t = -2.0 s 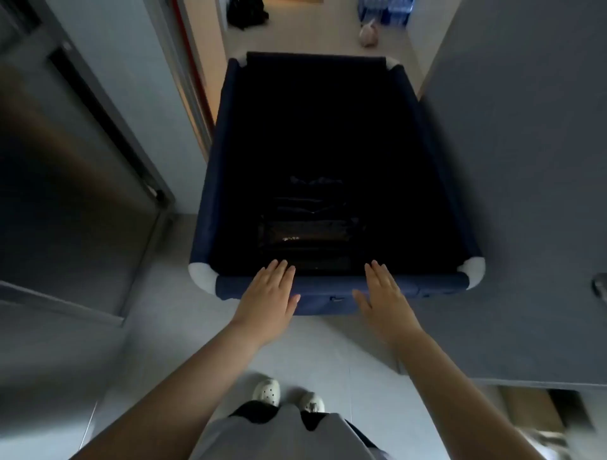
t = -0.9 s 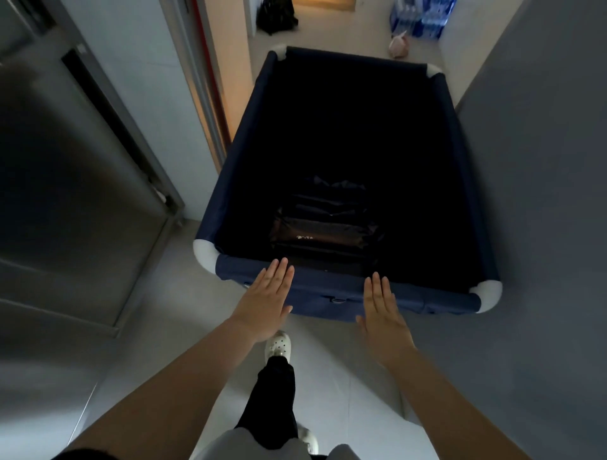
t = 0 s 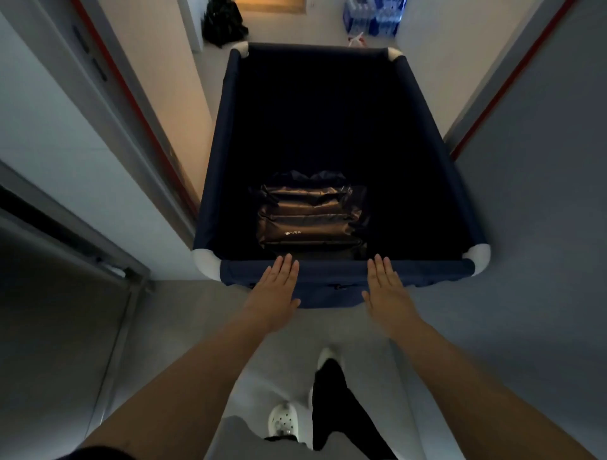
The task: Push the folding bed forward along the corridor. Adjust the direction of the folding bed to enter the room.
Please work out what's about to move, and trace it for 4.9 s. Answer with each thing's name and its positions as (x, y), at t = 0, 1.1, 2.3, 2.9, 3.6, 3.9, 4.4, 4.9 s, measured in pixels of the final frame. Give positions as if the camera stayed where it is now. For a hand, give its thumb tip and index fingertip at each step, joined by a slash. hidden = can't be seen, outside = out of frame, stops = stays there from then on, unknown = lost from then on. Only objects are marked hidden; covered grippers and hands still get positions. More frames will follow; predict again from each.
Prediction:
navy fabric folding bed with white corners: (327, 166) (316, 52) outside outside outside outside outside outside
left hand: (299, 293)/(295, 256) (294, 141)/(293, 116) (279, 55)/(284, 39) (254, 36)/(261, 21) (261, 30)/(271, 14) (273, 33)/(283, 20) (297, 40)/(305, 25) (315, 59)/(328, 40)
right hand: (364, 286)/(373, 257) (343, 137)/(348, 118) (313, 48)/(328, 43) (291, 24)/(309, 22) (299, 24)/(314, 16) (306, 26)/(319, 17) (322, 27)/(329, 18) (341, 40)/(349, 30)

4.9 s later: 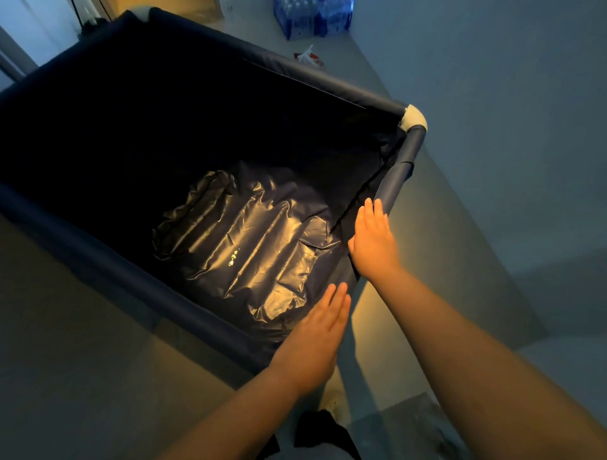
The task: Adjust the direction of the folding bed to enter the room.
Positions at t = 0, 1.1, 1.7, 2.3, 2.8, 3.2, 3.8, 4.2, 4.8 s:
navy fabric folding bed with white corners: (213, 166) (255, 237) (315, 211) (380, 176) (382, 117) (382, 87) (389, 75) (378, 73) (363, 86)
left hand: (328, 340)/(344, 291) (298, 403)/(331, 357) (319, 372)/(356, 329) (299, 269)/(331, 239) (296, 169)/(317, 141) (311, 135)/(327, 107) (316, 112)/(332, 86) (312, 119)/(326, 91) (299, 155)/(309, 124)
right hand: (356, 234)/(364, 203) (369, 384)/(382, 369) (396, 376)/(403, 362) (326, 314)/(339, 295) (304, 242)/(320, 209) (307, 184)/(317, 147) (309, 150)/(323, 113) (307, 165)/(318, 124) (315, 211)/(317, 171)

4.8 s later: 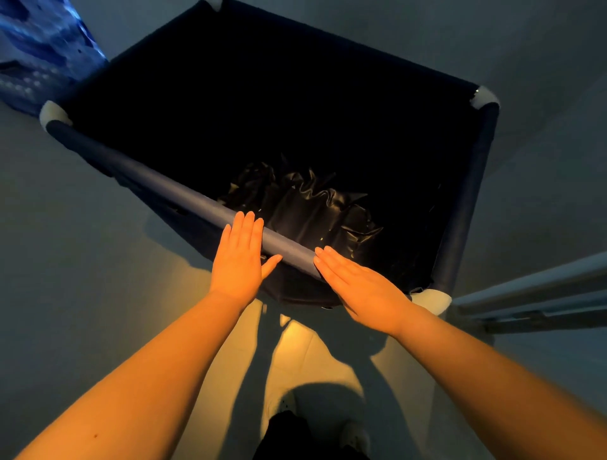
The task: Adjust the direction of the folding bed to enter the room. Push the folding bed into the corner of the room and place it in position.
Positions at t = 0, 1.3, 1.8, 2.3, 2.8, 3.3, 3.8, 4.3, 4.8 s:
navy fabric folding bed with white corners: (289, 147) (353, 231) (409, 208) (391, 167) (359, 116) (352, 77) (342, 64) (321, 70) (339, 94)
left hand: (280, 254)/(258, 216) (459, 341)/(475, 304) (477, 328)/(496, 288) (420, 284)/(437, 245) (268, 195)/(268, 163) (287, 131)/(286, 113) (274, 111)/(272, 99) (272, 132)/(269, 114) (315, 174)/(305, 153)
right hand: (345, 289)/(318, 256) (517, 264)/(543, 245) (529, 252)/(552, 236) (427, 255)/(440, 230) (297, 205)/(299, 172) (311, 154)/(298, 126) (306, 147)/(303, 115) (305, 147)/(300, 123) (356, 183)/(346, 162)

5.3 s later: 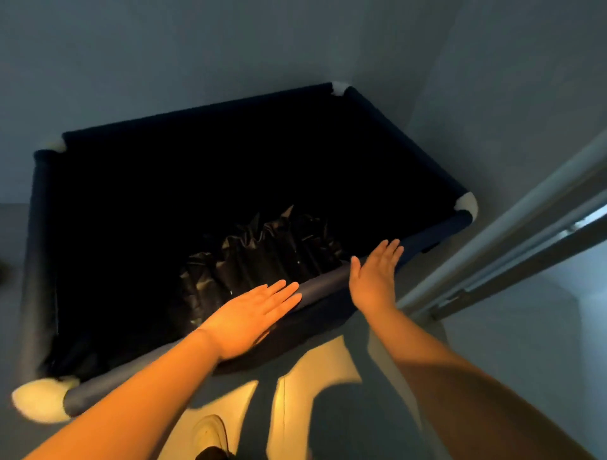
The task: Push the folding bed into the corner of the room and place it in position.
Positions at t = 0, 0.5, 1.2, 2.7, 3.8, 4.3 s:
navy fabric folding bed with white corners: (237, 223) (266, 234) (279, 162) (296, 140) (314, 147) (288, 169)
left hand: (273, 327)/(293, 294) (353, 313)/(370, 279) (282, 240)/(294, 214) (261, 196)/(227, 189) (283, 214)/(252, 213) (287, 252)/(254, 254)
right hand: (355, 257)/(387, 243) (402, 244)/(429, 232) (340, 216)/(353, 210) (409, 201)/(434, 200) (435, 202)/(454, 196) (434, 202)/(449, 193)

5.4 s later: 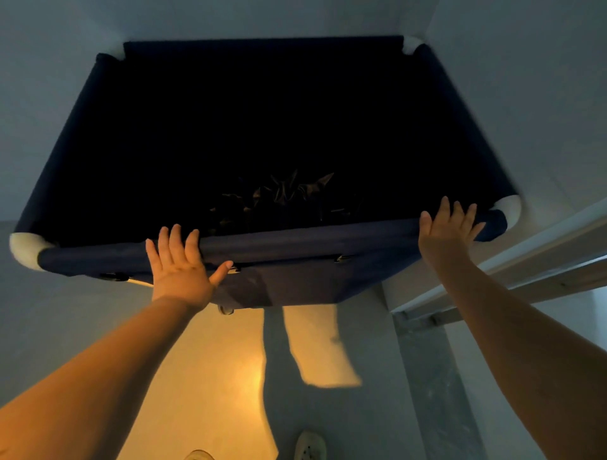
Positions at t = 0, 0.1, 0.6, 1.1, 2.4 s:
navy fabric folding bed with white corners: (268, 161) (270, 162) (269, 158) (266, 144) (253, 148)
left hand: (227, 259)/(188, 227) (231, 259)/(191, 227) (228, 262)/(192, 232) (301, 248)/(303, 219) (321, 230)/(325, 204)
right hand: (425, 215)/(447, 202) (427, 217)/(448, 203) (427, 217)/(446, 201) (428, 220)/(443, 208) (403, 225)/(418, 220)

